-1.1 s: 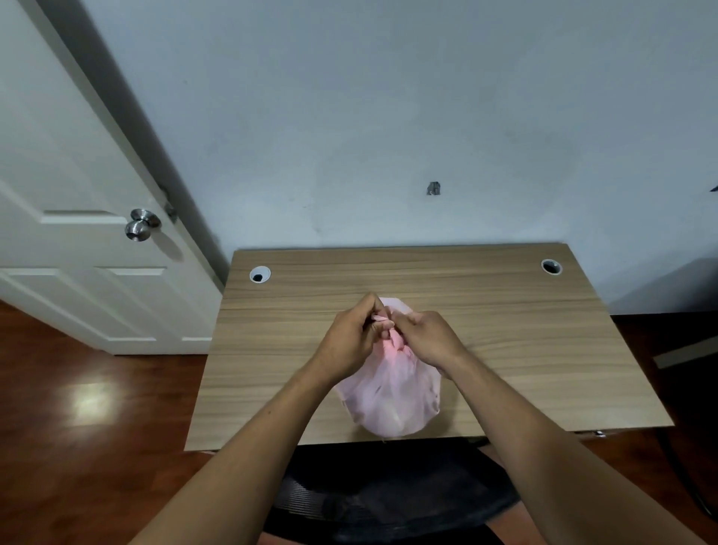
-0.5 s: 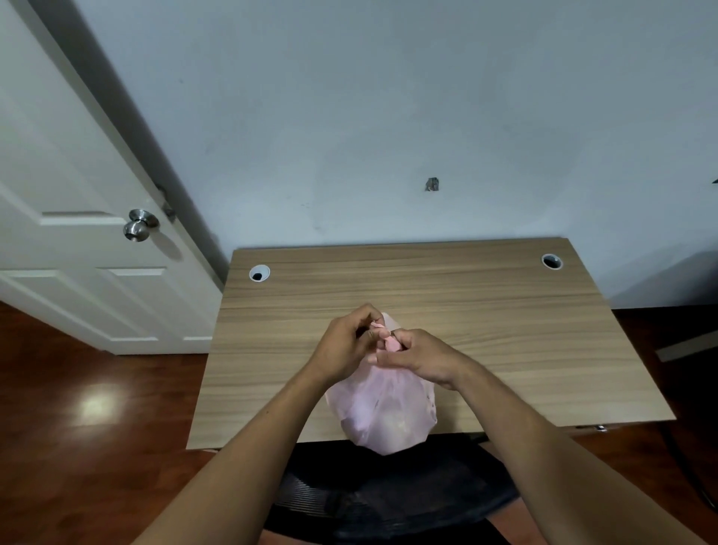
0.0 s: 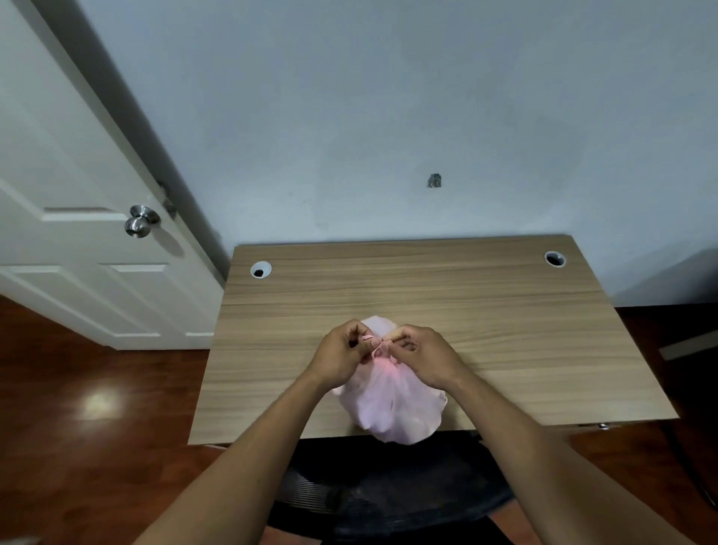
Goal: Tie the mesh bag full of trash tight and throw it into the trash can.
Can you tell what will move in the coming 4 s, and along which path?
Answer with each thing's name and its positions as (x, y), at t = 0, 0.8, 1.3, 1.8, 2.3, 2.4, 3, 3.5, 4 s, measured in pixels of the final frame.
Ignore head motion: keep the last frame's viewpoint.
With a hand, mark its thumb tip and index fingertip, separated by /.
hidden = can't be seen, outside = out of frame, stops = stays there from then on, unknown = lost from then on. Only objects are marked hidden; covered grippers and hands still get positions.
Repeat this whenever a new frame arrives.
pink mesh trash bag: (390, 387) (388, 380) (379, 389) (282, 434) outside outside outside outside outside
left hand: (377, 340)/(372, 342) (362, 365)/(351, 367) (361, 383)/(355, 375) (228, 443)/(227, 443) outside outside outside outside outside
right hand: (385, 349)/(387, 349) (410, 358)/(411, 366) (384, 351)/(381, 355) (277, 379)/(271, 376) outside outside outside outside outside

